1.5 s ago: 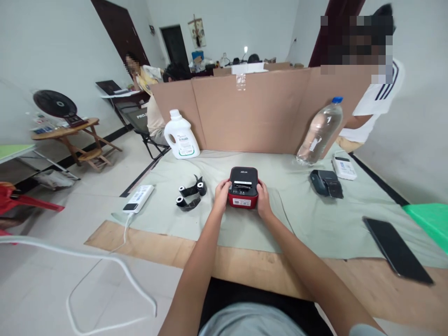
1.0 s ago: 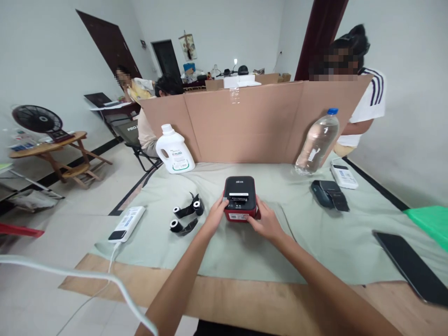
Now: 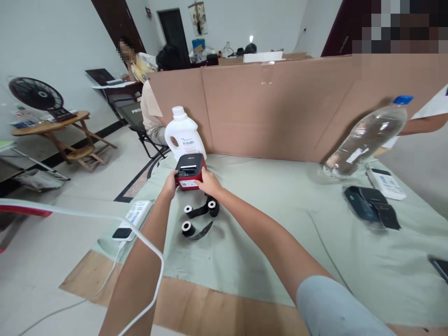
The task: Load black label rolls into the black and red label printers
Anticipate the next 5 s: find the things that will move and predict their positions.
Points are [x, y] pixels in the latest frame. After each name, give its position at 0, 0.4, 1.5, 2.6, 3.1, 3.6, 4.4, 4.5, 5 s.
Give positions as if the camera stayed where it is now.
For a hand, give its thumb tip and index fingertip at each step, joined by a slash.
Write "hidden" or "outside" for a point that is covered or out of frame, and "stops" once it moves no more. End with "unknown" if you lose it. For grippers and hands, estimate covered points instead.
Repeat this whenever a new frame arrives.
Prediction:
black label printer: [369, 205] [369, 205] [276, 208] stops
left hand: [178, 172]/[181, 171] [180, 190]/[179, 177] [293, 289]/[294, 257] [261, 202]/[262, 204] [260, 204]/[260, 205] [259, 204]/[261, 206] [263, 201]/[262, 203] [262, 201]/[262, 200] [260, 199]/[261, 191]
right hand: [195, 180]/[200, 167] [303, 193]/[310, 179] [266, 206]/[278, 193] [286, 198]/[280, 190] stops

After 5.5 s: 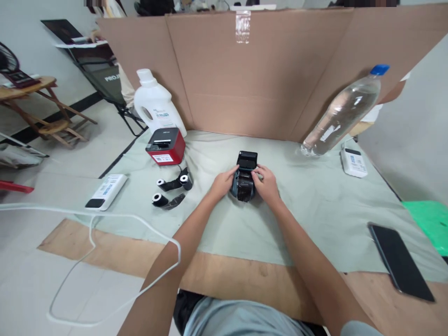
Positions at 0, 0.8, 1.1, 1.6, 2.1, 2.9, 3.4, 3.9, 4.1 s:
black label roll with white core: [159, 200] [159, 200] [159, 200] [159, 200] [159, 200] [171, 177] [247, 175] [246, 178] [244, 182]
black label roll with long tail: [244, 182] [240, 165] [222, 177] [176, 208] stops
right hand: [254, 172]/[250, 171] [244, 159]/[242, 157] [220, 180]/[218, 176] [223, 178]/[220, 175] [231, 172]/[229, 167] [237, 168]/[234, 164] [256, 174]/[251, 171] [255, 165]/[250, 161] [250, 171]/[246, 167]

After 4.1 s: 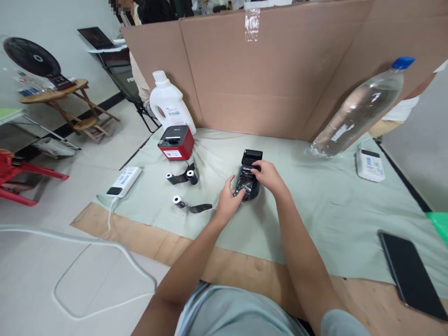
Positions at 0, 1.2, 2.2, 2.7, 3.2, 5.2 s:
red label printer: [176, 144] [176, 144] [176, 144] [176, 144] [176, 144] [244, 164]
black label printer: [248, 177] [247, 178] [244, 182] [324, 181] [337, 185] [340, 185]
left hand: [246, 189]/[235, 176] [247, 193]/[237, 177] [259, 215]/[269, 198] [276, 239]/[282, 221] [273, 246]/[277, 228] [229, 167]/[236, 161]
right hand: [253, 169]/[250, 165] [254, 162]/[254, 161] [236, 179]/[247, 167] [316, 178]/[323, 163] [321, 179]/[339, 163] [236, 178]/[258, 154]

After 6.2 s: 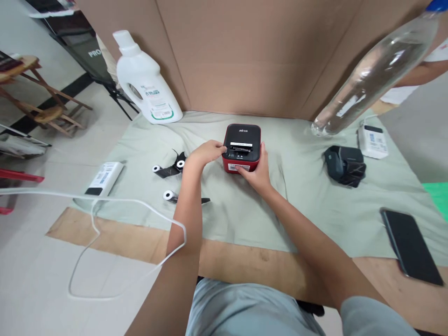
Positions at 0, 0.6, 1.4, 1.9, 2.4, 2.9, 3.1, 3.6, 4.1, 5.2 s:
black label roll with white core: [158, 171] [158, 171] [158, 171] [158, 171] [158, 171] [156, 169] [155, 168] [185, 139] [243, 137] [246, 154]
thin black label roll: hidden [243, 140] [201, 123] [151, 148] [138, 168] hidden hidden hidden [144, 180] [144, 180]
left hand: [225, 150]/[221, 156] [232, 132]/[234, 135] [212, 129]/[207, 119] [158, 152]/[149, 148] [149, 170]/[137, 175] [160, 174]/[156, 166] [161, 170]/[156, 166] [188, 126]/[186, 142] [242, 141]/[248, 134] [243, 169]/[256, 151]

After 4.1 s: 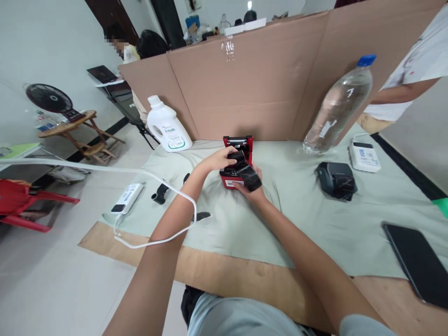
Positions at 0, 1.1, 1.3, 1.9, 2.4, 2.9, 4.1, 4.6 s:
black label roll with white core: [237, 159] [239, 173] [239, 171] [239, 169] [235, 169] hidden hidden hidden
left hand: [235, 162]/[241, 156] [237, 185]/[247, 169] [237, 180]/[248, 167] [235, 176]/[243, 167] [238, 183]/[243, 176] [237, 184]/[242, 180] [225, 163]/[226, 160] [223, 164]/[229, 164]
right hand: [234, 182]/[250, 162] [238, 183]/[251, 161] [237, 182]/[251, 161] [235, 182]/[250, 161] [256, 161]/[259, 151] [249, 157]/[251, 149] [250, 165]/[250, 158] [252, 165]/[250, 159]

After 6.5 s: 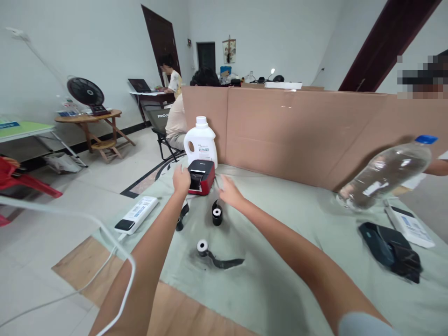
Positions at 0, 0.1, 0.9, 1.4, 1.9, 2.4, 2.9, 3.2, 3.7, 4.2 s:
black label printer: [389, 249] [389, 249] [306, 221] [274, 218] stops
black label roll with long tail: [202, 248] [202, 248] [202, 248] [202, 248] [204, 249] [174, 243] [185, 242] [192, 242] stops
left hand: [189, 168]/[191, 165] [193, 169]/[193, 162] outside/[322, 311] outside/[316, 302] [212, 254]/[211, 238] [185, 233]/[176, 232] [217, 230]/[210, 231] [263, 211]/[263, 212] [264, 208]/[261, 214] [263, 211]/[261, 214]

